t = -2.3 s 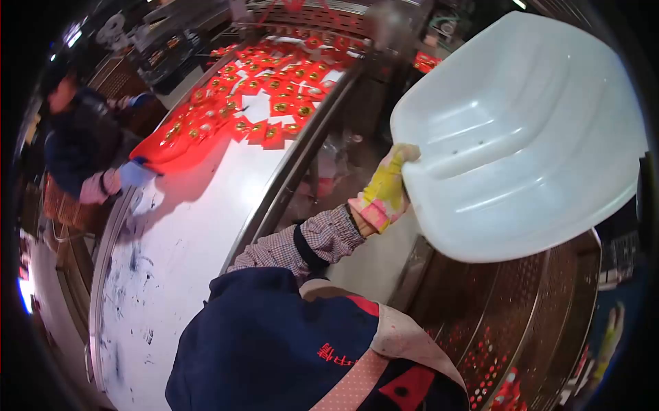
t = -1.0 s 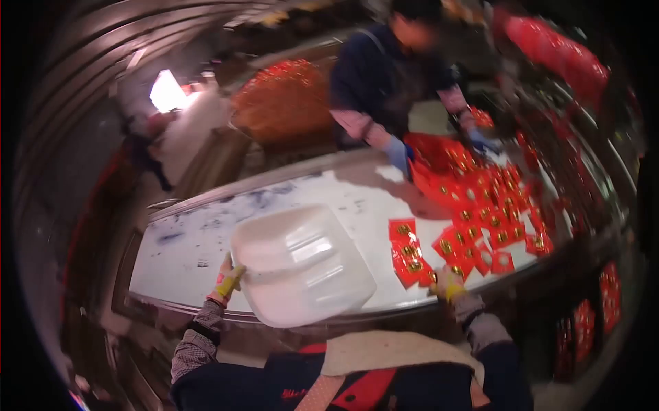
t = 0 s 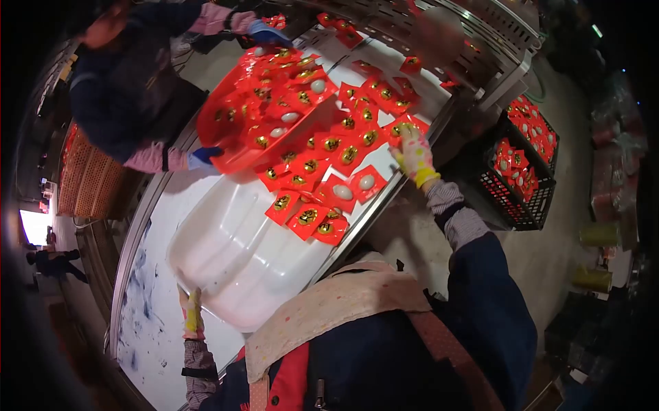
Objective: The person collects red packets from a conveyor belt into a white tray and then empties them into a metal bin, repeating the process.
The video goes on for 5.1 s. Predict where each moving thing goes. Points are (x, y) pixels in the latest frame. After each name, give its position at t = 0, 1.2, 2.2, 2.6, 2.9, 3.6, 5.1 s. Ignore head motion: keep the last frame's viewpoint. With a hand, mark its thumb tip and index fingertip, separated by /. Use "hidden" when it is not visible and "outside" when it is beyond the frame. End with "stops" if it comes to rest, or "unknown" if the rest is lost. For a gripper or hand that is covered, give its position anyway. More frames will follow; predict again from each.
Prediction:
white plastic scoop tray: (245, 250) (287, 187) (287, 162) (287, 173) (286, 177) (290, 191) (358, 135)
bunch of red egg packets: (329, 170) (338, 132) (309, 150) (297, 168) (297, 176) (302, 178) (359, 140)
left hand: (196, 290)/(181, 273) (227, 210)/(214, 197) (234, 188)/(221, 178) (230, 215)/(216, 205) (232, 224)/(217, 215) (241, 231)/(232, 227) (233, 159)/(245, 151)
right hand: (393, 148)/(403, 125) (362, 147)/(370, 136) (327, 109)/(335, 95) (361, 77)/(371, 71) (354, 70)/(363, 58) (279, 133)/(280, 114) (434, 82)/(429, 87)

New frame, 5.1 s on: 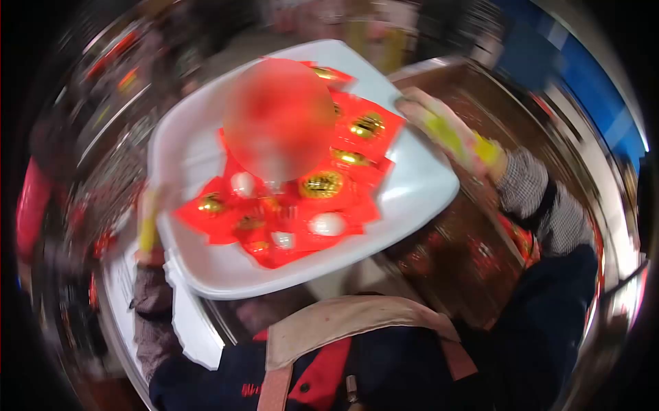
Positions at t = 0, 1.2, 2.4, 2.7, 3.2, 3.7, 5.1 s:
white plastic scoop tray: (293, 173) outside outside outside (490, 408) (507, 369) (514, 365)
bunch of red egg packets: (293, 170) outside outside outside outside (435, 401) (430, 403)
left hand: (147, 205)/(159, 186) outside outside outside outside (531, 367)/(530, 353) (513, 362)/(521, 351)
right hand: (402, 107)/(392, 107) outside outside outside outside outside outside

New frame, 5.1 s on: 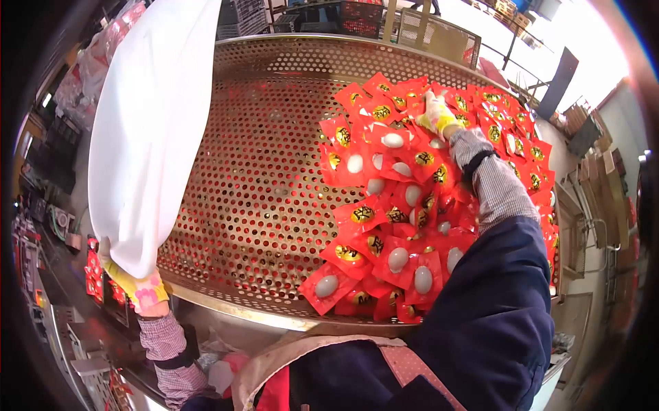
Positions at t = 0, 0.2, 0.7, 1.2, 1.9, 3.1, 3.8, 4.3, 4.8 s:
white plastic scoop tray: (152, 128) (144, 134) (147, 139) (144, 143) (129, 161) outside outside outside outside
bunch of red egg packets: (379, 142) (376, 142) (376, 146) (373, 149) (369, 156) hidden hidden hidden hidden
left hand: (108, 245)/(101, 234) (111, 243)/(102, 232) (108, 249)/(103, 237) (103, 240)/(100, 224) (120, 265)/(106, 254) outside outside outside outside
right hand: (415, 121)/(425, 100) (400, 119)/(393, 94) (347, 133)/(343, 108) (335, 172)/(317, 148) (363, 147)/(361, 136) (503, 196)/(502, 176) unknown

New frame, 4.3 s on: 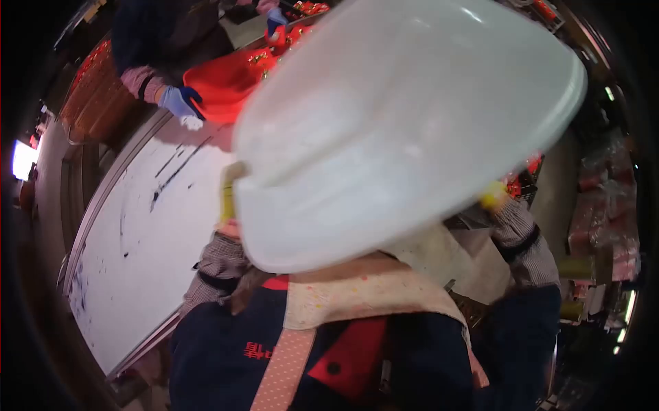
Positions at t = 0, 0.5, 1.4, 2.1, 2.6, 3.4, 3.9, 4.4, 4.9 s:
white plastic scoop tray: (402, 134) (125, 224) (235, 183) (240, 173) (243, 163) (293, 131) (297, 128) (307, 127) (311, 124)
bunch of red egg packets: (320, 126) (320, 126) (330, 118) (337, 123) (354, 110) (368, 104) (362, 100) (349, 104) (318, 116)
left hand: (233, 179)/(258, 168) (115, 312)/(117, 304) (168, 206)/(160, 192) (175, 192)/(166, 178) (178, 178)/(170, 167) (237, 140)/(223, 127) (243, 135)/(231, 127) (248, 139)/(232, 130) (258, 136)/(241, 129)
right hand: (440, 171)/(440, 155) (326, 189)/(320, 179) (334, 146)/(342, 137) (370, 121)/(361, 105) (503, 124)/(508, 124) (414, 106)/(409, 89) (372, 118)/(370, 101) (396, 70)/(411, 64) (328, 120)/(321, 103)

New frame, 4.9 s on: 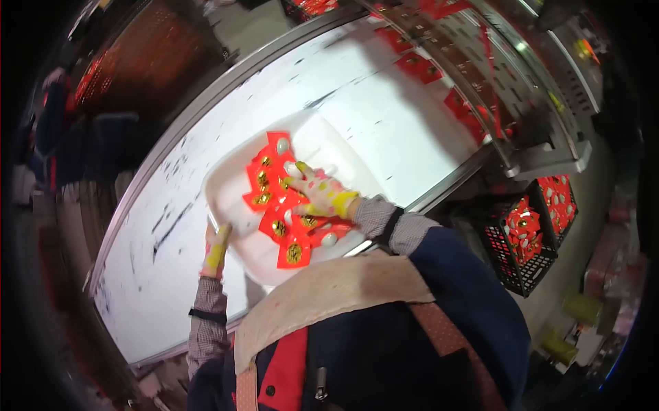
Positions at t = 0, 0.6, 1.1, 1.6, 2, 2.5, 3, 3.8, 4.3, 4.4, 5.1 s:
white plastic scoop tray: (288, 197) (290, 196) (286, 191) (302, 200) (310, 207) (315, 209) (325, 222) (300, 183) (301, 176) (300, 174) outside
bunch of red egg packets: (290, 200) (301, 211) (301, 211) (301, 211) (301, 211) (301, 211) (301, 211) (306, 191) (306, 181) (307, 181) outside
left hand: (228, 225)/(215, 207) (232, 216)/(226, 206) (228, 213)/(224, 204) (245, 222)/(240, 210) (256, 227)/(252, 217) (272, 237)/(245, 224) (329, 290)/(317, 277) (241, 218)/(235, 214) (229, 200)/(231, 194) (220, 190)/(223, 185) (519, 360)/(534, 322)
right hand: (300, 209)/(296, 179) (371, 205)/(375, 185) (370, 193)/(374, 176) (389, 202)/(389, 189) (395, 208)/(396, 189) (402, 204)/(405, 178) (314, 204)/(297, 178) (381, 186)/(392, 166) (379, 170)/(389, 154) (386, 166)/(394, 152) outside

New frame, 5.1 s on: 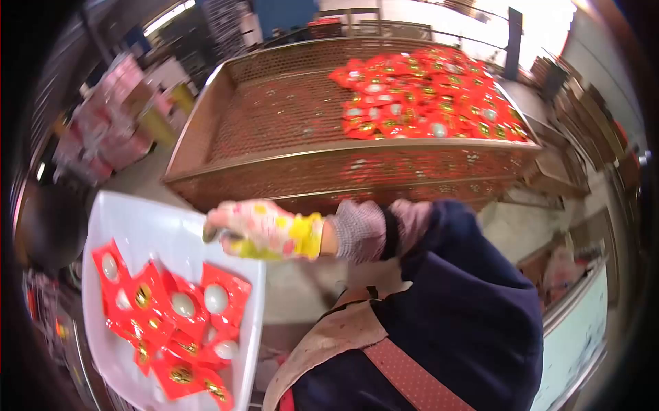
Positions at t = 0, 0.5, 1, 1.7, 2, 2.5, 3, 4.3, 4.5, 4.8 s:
white plastic scoop tray: (170, 308) (414, 72) (458, 58) (347, 58) (283, 87) (274, 116) (279, 125) (286, 118) stops
bunch of red egg packets: (170, 324) (455, 61) (503, 62) (485, 73) (468, 73) (445, 75) (419, 79) (395, 111) (391, 112) (395, 107)
left hand: (156, 410)/(153, 405) (303, 25)/(292, 37) outside outside (242, 1)/(231, 18) (219, 117)/(217, 126) (227, 131)/(221, 140) (237, 127)/(234, 135) (237, 128)/(234, 137) (235, 128)/(235, 132)
right hand: (226, 244)/(214, 236) (473, 94)/(468, 92) (499, 111)/(494, 104) (495, 122)/(482, 106) (483, 105)/(476, 91) (456, 107)/(445, 99) (441, 118)/(430, 106) (408, 130)/(389, 122) (404, 131)/(388, 123) (387, 141)/(366, 127)

